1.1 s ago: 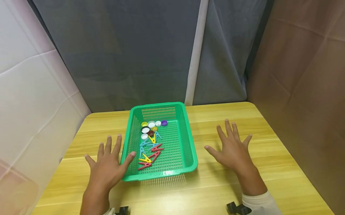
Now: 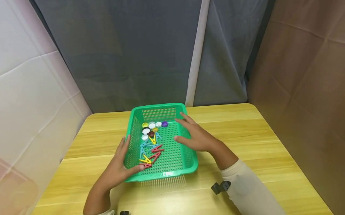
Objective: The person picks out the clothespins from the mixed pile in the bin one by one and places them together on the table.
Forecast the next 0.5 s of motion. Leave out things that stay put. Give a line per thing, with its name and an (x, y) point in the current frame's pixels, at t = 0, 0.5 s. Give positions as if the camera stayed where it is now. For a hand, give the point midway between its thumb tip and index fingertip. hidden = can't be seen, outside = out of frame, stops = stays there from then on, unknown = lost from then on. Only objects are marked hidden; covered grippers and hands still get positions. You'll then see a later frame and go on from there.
right hand: (168, 128) (156, 131)

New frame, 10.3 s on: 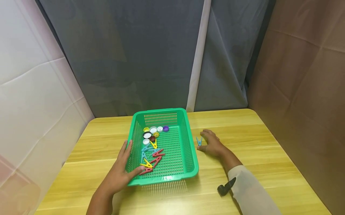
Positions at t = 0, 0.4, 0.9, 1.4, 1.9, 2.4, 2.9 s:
right hand: (191, 139) (191, 141) (191, 140) (192, 139) (190, 132) (178, 125) (157, 131)

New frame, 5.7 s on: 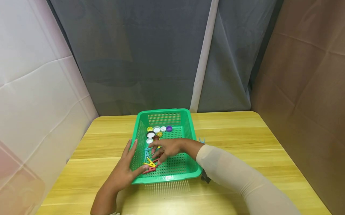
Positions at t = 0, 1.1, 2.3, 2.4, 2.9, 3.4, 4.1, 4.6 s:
light blue clothespin: (154, 150) (155, 146) (155, 144) (155, 144) (156, 145) (159, 145) (164, 142) (179, 135)
right hand: (146, 155) (146, 146) (148, 142) (149, 141) (149, 140) (151, 140) (155, 140) (168, 135)

